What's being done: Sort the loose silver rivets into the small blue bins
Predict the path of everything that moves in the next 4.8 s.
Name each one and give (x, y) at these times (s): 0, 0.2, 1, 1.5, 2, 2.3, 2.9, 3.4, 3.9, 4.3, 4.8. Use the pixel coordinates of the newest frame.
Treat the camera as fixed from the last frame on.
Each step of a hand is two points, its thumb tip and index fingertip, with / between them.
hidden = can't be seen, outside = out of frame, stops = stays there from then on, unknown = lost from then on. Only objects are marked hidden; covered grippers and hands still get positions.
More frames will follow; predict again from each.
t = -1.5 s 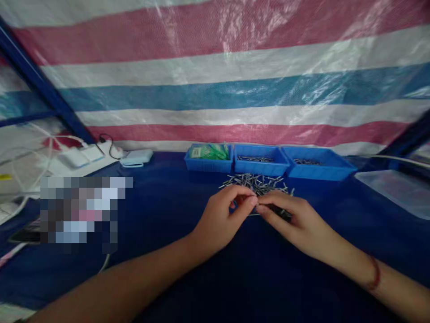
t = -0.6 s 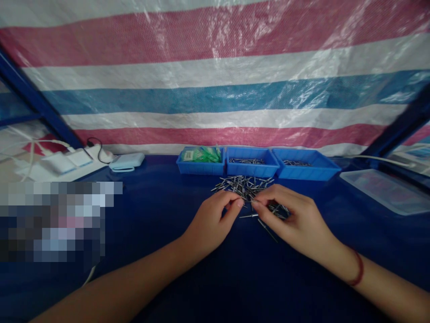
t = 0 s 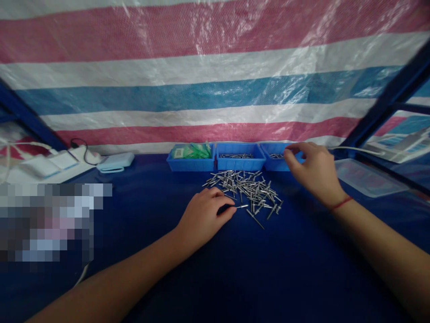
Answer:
silver rivet: (240, 206) (241, 208) (233, 199) (234, 199) (234, 198) (237, 194) (263, 161) hidden hidden hidden hidden
silver rivet: (255, 219) (255, 219) (255, 219) (255, 219) (255, 219) (255, 219) (255, 219) (255, 219) (248, 219) (236, 195) (237, 198)
left hand: (235, 209)/(236, 206) (235, 206)/(235, 209) (234, 202)/(233, 196) (231, 199)/(232, 199) (231, 198)/(232, 197) (230, 197)/(231, 197) (235, 205)/(238, 195) (245, 224)/(258, 214) (242, 217)/(240, 219) (231, 196)/(233, 200) (237, 201)/(237, 201)
right hand: (286, 152)/(284, 152) (259, 174)/(256, 177) (237, 206)/(234, 213) (237, 204)/(231, 208) (240, 202)/(236, 206) (241, 197)/(241, 200) (267, 164)/(267, 165) (275, 158)/(275, 151) (254, 181)/(250, 174) (238, 197)/(234, 196) (239, 198)/(238, 199)

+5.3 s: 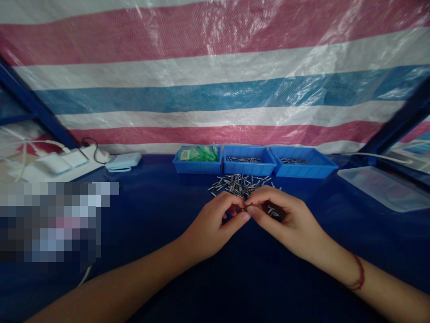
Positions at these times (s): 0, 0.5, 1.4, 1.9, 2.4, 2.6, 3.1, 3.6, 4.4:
silver rivet: hidden hidden (236, 209) (240, 203) (243, 203) (245, 202) (239, 202) (251, 186) hidden
left hand: (247, 216)/(247, 213) (242, 208)/(238, 208) (228, 207)/(231, 204) (230, 202)/(232, 206) (237, 205)/(242, 209) (242, 208)/(246, 206) (239, 206)/(240, 204) (237, 205)/(236, 187) (219, 199)/(219, 204)
right hand: (251, 209)/(249, 210) (250, 205)/(248, 206) (287, 166)/(287, 160) (258, 198)/(250, 198) (249, 204)/(246, 204) (250, 205)/(245, 204) (250, 204)/(247, 205) (260, 188)/(256, 193) (276, 175)/(273, 172)

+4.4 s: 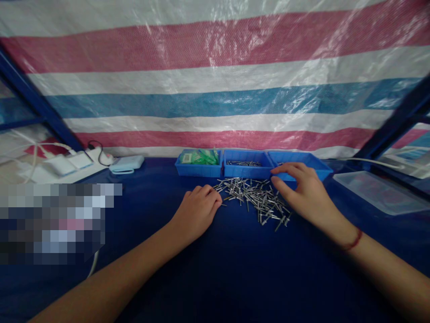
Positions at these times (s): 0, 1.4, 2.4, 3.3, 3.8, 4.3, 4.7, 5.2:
silver rivet: (223, 204) (243, 205) hidden hidden hidden hidden hidden hidden
pile of silver rivets: (254, 196) (254, 196) (254, 196) (245, 195) stops
left hand: (220, 200)/(220, 206) (241, 208)/(240, 209) (263, 251)/(274, 231) (236, 208)/(240, 195) (236, 209)/(235, 202) stops
right hand: (274, 178)/(272, 175) (251, 206)/(249, 209) (288, 165)/(287, 164) (247, 204)/(245, 192) (251, 200)/(245, 193) (248, 203)/(239, 200) (245, 209)/(237, 208) (246, 209)/(237, 208)

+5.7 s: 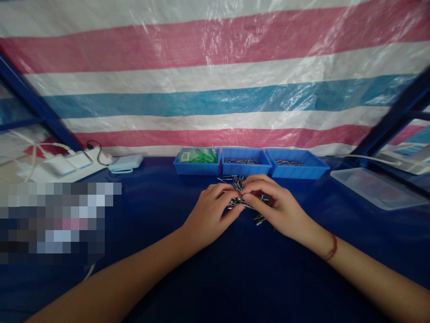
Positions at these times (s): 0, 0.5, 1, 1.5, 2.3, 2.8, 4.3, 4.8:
left hand: (241, 207)/(242, 198) (241, 207)/(241, 205) (236, 201)/(237, 201) (236, 200)/(231, 200) (252, 230)/(257, 223) (259, 238)/(254, 233) (241, 207)/(241, 203) (241, 206)/(241, 207)
right hand: (246, 197)/(242, 196) (247, 201)/(243, 199) (248, 197)/(244, 197) (247, 199)/(242, 205) (276, 169)/(276, 164) (261, 183)/(258, 177) (245, 202)/(241, 202) (244, 202)/(240, 202)

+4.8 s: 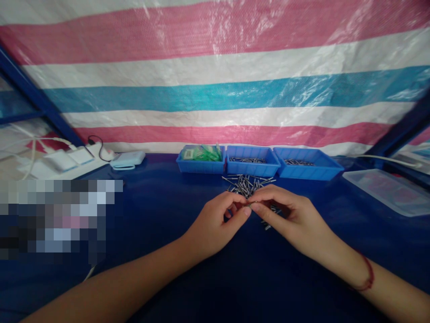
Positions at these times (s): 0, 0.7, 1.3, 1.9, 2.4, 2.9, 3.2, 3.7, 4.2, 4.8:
silver rivet: hidden hidden hidden hidden (251, 207) (248, 209) (247, 204) (249, 204) (247, 205) (252, 192)
left hand: (249, 209)/(249, 209) (243, 207)/(242, 205) (234, 206)/(242, 200) (241, 211)/(239, 210) (245, 207)/(250, 204) (246, 210)/(248, 207) (248, 212)/(244, 204) (250, 210)/(251, 212) (248, 208)/(246, 208) (251, 215)/(245, 199)
right hand: (253, 205)/(248, 205) (252, 208)/(247, 211) (316, 154)/(318, 154) (269, 188)/(266, 190) (260, 200)/(257, 203) (251, 206)/(247, 205) (250, 205)/(247, 207) (252, 206)/(247, 205) (254, 205)/(249, 205) (260, 195)/(255, 199)

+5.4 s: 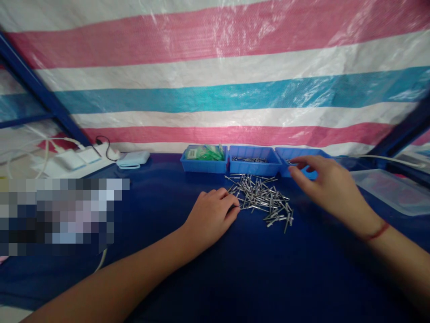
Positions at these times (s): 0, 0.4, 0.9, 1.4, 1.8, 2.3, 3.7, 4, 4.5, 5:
silver rivet: hidden (239, 208) (244, 198) (251, 202) (250, 204) (245, 203) (251, 200) (251, 201) (249, 203) (245, 199)
left hand: (238, 207)/(237, 210) (234, 206)/(230, 205) (238, 199)/(239, 199) (250, 207)/(251, 206) (248, 208)/(248, 205) (247, 205)/(245, 204) (246, 202)/(250, 203) (251, 205)/(252, 206) (249, 206)/(249, 205) (245, 202)/(244, 201)
right hand: (288, 168)/(287, 163) (265, 194)/(259, 192) (254, 203)/(249, 197) (256, 203)/(251, 205) (256, 205)/(250, 206) (253, 208)/(248, 209) (257, 205)/(251, 201) (256, 204)/(251, 205) stops

